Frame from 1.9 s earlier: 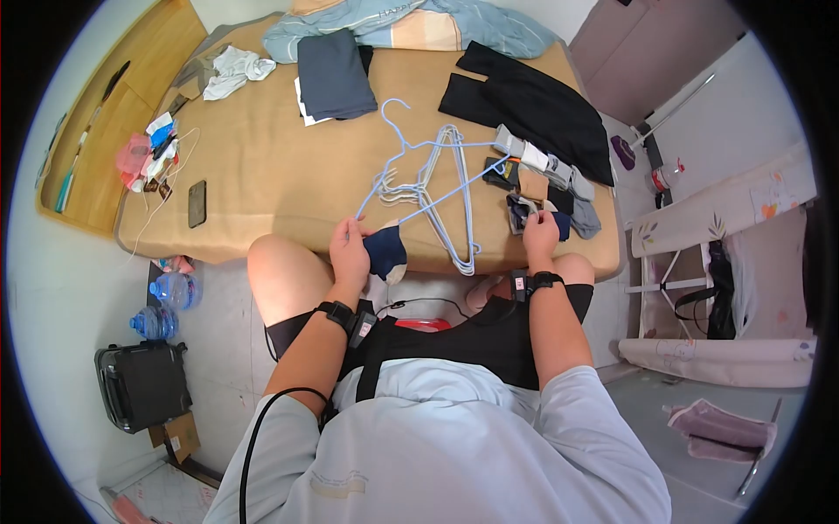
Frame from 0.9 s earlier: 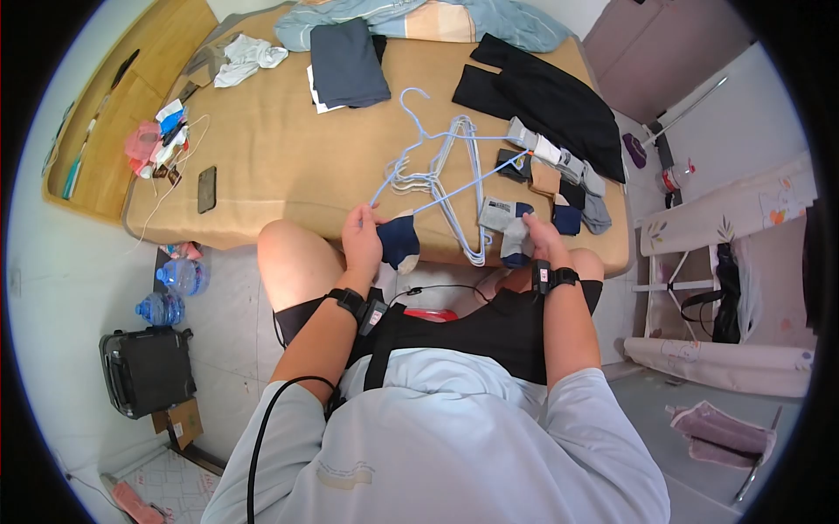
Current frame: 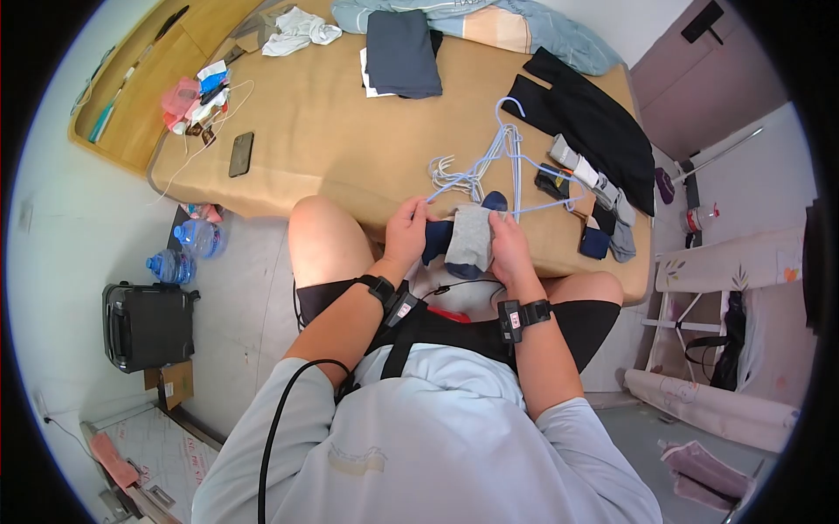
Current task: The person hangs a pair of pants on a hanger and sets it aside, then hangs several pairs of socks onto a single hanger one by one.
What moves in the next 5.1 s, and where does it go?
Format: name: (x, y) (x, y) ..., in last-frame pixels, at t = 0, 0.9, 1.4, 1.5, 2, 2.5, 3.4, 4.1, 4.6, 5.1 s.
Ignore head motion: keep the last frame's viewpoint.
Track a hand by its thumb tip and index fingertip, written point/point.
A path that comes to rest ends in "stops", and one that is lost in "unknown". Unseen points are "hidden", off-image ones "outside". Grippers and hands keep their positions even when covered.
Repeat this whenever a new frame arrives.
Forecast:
light blue hanger: (505, 181) (518, 191) (522, 199) (525, 203) (526, 204) (513, 163) (507, 164) (499, 170) (505, 172) (498, 160)
navy socks with beige toes: (437, 240) (437, 240) (438, 246) (439, 246) (439, 249) (436, 239) (441, 248) (452, 252) (446, 243) (440, 235)
grey socks with navy toes: (471, 237) (464, 235) (462, 245) (461, 247) (470, 256) (473, 230) (476, 236) (481, 231) (478, 234) (477, 221)
left hand: (421, 204)/(429, 202) (430, 205)/(436, 204) (433, 209)/(440, 209) (432, 207)/(443, 209) (437, 206)/(448, 213) (421, 196)/(432, 201) (420, 201)/(432, 206) (432, 203)/(437, 211) (434, 206)/(439, 217) (423, 198)/(429, 209)
right hand: (492, 213)/(481, 208) (487, 241)/(496, 219) (467, 244)/(471, 223) (467, 249)/(472, 230) (474, 249)/(481, 234) (518, 226)/(519, 227) (480, 250)/(478, 226) (485, 246)/(480, 229) (475, 250)/(466, 242) (593, 220)/(596, 226)

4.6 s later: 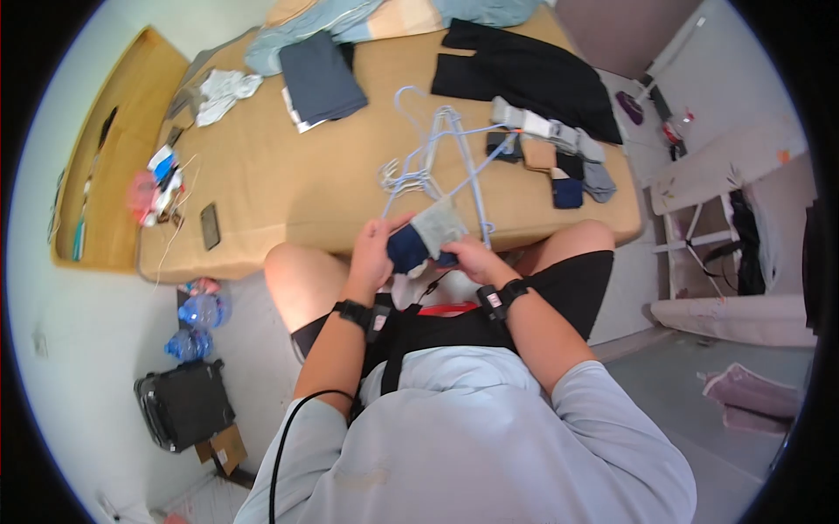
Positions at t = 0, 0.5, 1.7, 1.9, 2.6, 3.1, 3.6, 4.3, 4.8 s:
light blue hanger: (440, 160) (429, 150) (424, 150) (428, 149) (436, 163) (441, 166) (448, 162) (446, 159) (450, 165)
grey socks with navy toes: (440, 228) (430, 217) (425, 214) (426, 215) (426, 235) stops
navy socks with beige toes: (566, 193) hidden (553, 193) (546, 192) (457, 203) (452, 210) (453, 218) stops
right hand: (441, 245)/(432, 239) (555, 171)/(562, 175) (563, 178)/(563, 178) (559, 179)/(557, 176) (468, 187)/(465, 184) (472, 205)/(478, 196) (466, 217)/(468, 184) (460, 226)/(454, 211) (504, 188)/(488, 183)

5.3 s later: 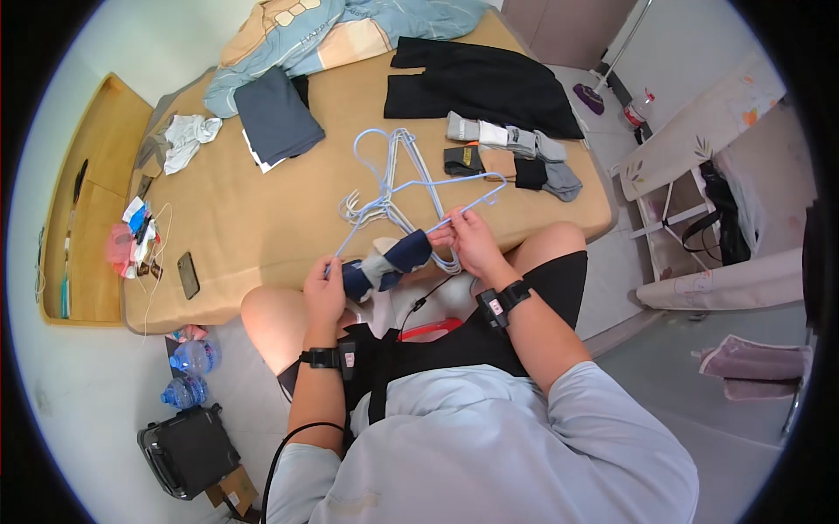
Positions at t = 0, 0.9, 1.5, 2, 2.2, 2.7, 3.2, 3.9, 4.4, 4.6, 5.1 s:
light blue hanger: (406, 207) (320, 202) (336, 197) (334, 194) (347, 194) (369, 207) (391, 225) (390, 214) (383, 212) (365, 200) (354, 200)
navy socks with beige toes: (355, 280) (303, 289) (312, 289) (312, 285) (318, 286) (327, 296) (334, 305) (328, 300) (328, 296) (324, 290) (325, 286)
grey socks with navy toes: (379, 270) (320, 267) (326, 268) (323, 263) (331, 266) (344, 278) (352, 286) (346, 282) (351, 279) (346, 271) (344, 266)
navy socks with beige toes: (408, 252) (336, 237) (344, 240) (340, 235) (350, 239) (366, 258) (378, 272) (373, 267) (375, 259) (365, 248) (361, 242)
dark grey and orange socks: (461, 161) (457, 161) (452, 161) (455, 178) (446, 201) (388, 247) (395, 240) (397, 259) (397, 248) (395, 226) (385, 220)
left hand: (335, 260)/(342, 263) (280, 274)/(288, 275) (292, 270)/(299, 272) (292, 266)/(300, 269) (299, 267)/(306, 269) (311, 274)/(319, 277) (322, 280)/(328, 282) (316, 276)/(322, 276) (311, 277)/(317, 278) (304, 274)/(311, 275) (303, 269)/(311, 273)
right hand: (455, 210)/(447, 217) (462, 162)/(479, 165) (469, 168)/(462, 156) (477, 143)/(475, 141) (462, 152)/(459, 142) (386, 208)/(379, 201) (386, 200)/(381, 192) (399, 255)/(390, 241) (408, 240)/(399, 229) (456, 184)/(453, 180) (500, 169)/(515, 173)

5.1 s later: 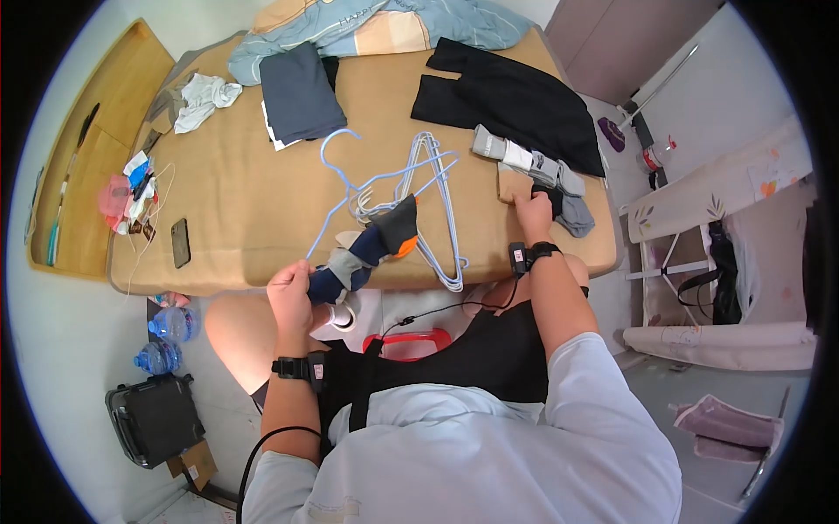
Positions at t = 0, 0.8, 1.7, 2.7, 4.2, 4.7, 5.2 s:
light blue hanger: (370, 200) (375, 201) (385, 202) (393, 215) (385, 211) (393, 216) (396, 213)
navy socks with beige toes: (368, 245) (372, 245) (375, 252) (378, 263) (373, 261) (378, 265) (385, 263)
dark grey and orange socks: (397, 227) (400, 227) (406, 236) (401, 257) (397, 249) (403, 256) (415, 255)
tan socks: (514, 185) (502, 203) (495, 220) (430, 233) (435, 223) (443, 233) (444, 232)
right hand: (519, 193)/(532, 199) (520, 192)/(521, 198) (505, 202)/(510, 202) (440, 205)/(435, 205) (467, 220)/(479, 186) (453, 242)/(450, 218) (464, 226)/(465, 218)

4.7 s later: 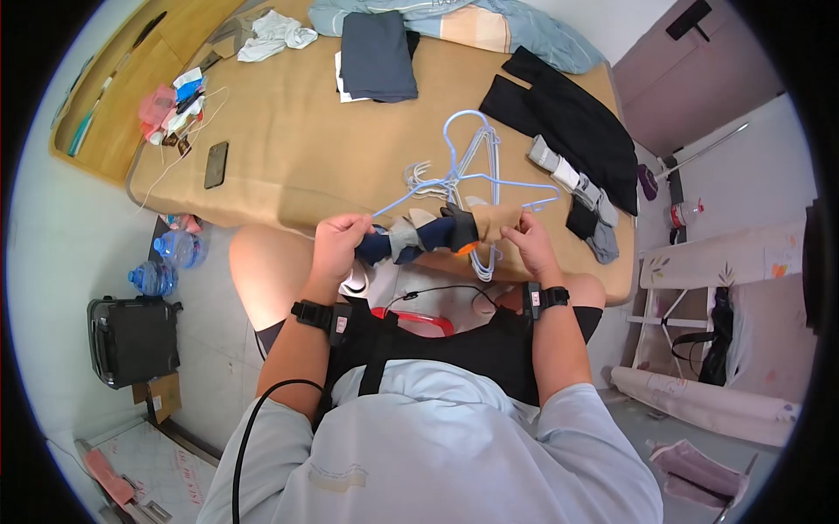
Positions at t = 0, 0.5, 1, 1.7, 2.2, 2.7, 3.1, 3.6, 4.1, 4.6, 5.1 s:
light blue hanger: (461, 190) (465, 188) (457, 173) (453, 169) (454, 172) (453, 174) (452, 174) (453, 173) (448, 166) (460, 179) (464, 188)
navy socks with beige toes: (434, 232) (441, 232) (444, 218) (439, 213) (437, 216) (434, 216) (435, 216) (435, 216) (432, 214) (438, 224) (439, 231)
dark grey and orange socks: (460, 229) (470, 232) (472, 211) (465, 206) (463, 209) (459, 208) (459, 208) (458, 209) (456, 206) (466, 231) (466, 227)
tan socks: (494, 221) (491, 222) (499, 195) (491, 190) (490, 192) (486, 190) (486, 191) (486, 192) (485, 188) (488, 202) (491, 217)
black socks with grey toes: (582, 219) (582, 219) (582, 219) (578, 216) (563, 206) (550, 204) (531, 205) (528, 201) (558, 209) (491, 206) (521, 205)
right hand: (500, 232)/(501, 210) (511, 222)/(512, 215) (560, 214)/(554, 216) (582, 221)/(593, 226) (570, 219)/(569, 212) (554, 226)/(555, 217) (548, 234)/(553, 230) (536, 226)/(541, 219) (576, 219)/(564, 210) (501, 191)/(490, 190) (535, 187)/(540, 188)

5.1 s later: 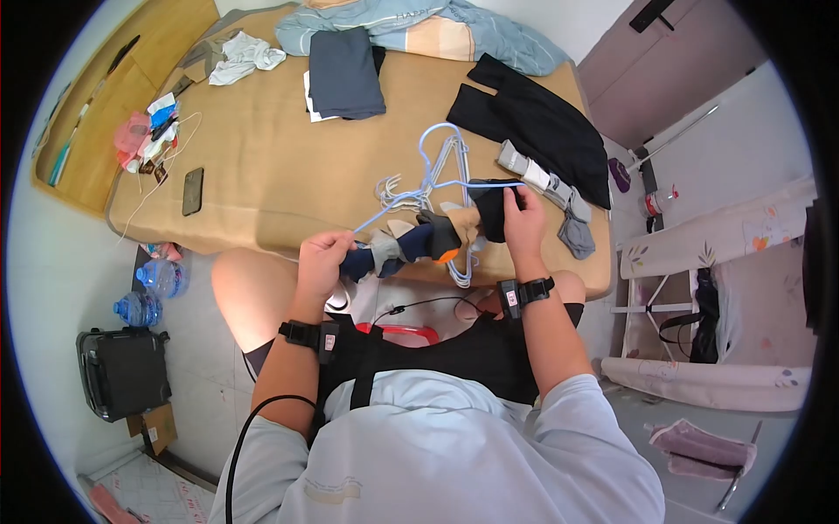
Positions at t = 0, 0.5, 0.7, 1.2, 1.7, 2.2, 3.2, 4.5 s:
light blue hanger: (435, 198) (435, 200) (433, 202) (416, 189) (290, 111) (209, 138) (224, 140) (224, 140)
navy socks with beige toes: (358, 263) (357, 265) (354, 265) (349, 264) (269, 206) (226, 201) stops
grey socks with navy toes: (387, 253) (385, 254) (383, 254) (377, 252) (291, 180) (236, 175) stops
navy socks with beige toes: (414, 242) (413, 241) (412, 245) (404, 239) (307, 159) (240, 157) stops
dark grey and orange socks: (440, 236) (439, 233) (438, 236) (431, 233) (327, 146) (253, 146) stops
tan socks: (464, 224) (465, 220) (465, 226) (455, 221) (342, 127) (257, 127) stops
black socks with grey toes: (493, 210) (499, 209) (501, 220) (487, 212) (361, 107) (263, 112) stops
light blue hanger: (450, 206) (450, 206) (450, 206) (450, 206) (450, 206) (450, 206) (446, 200) (392, 208)
left hand: (348, 234)/(353, 244) (347, 240)/(352, 248) (345, 238)/(350, 248) (339, 225)/(344, 236) (243, 163)/(249, 173) (188, 174)/(196, 178) (295, 182)/(301, 185) (389, 202)/(396, 206)
right hand: (506, 191)/(510, 192) (511, 198)/(520, 189) (501, 217)/(503, 200) (499, 222)/(495, 215) (498, 231)/(496, 233) (499, 235)/(496, 235) (447, 258)/(456, 255) (427, 275)/(430, 273)

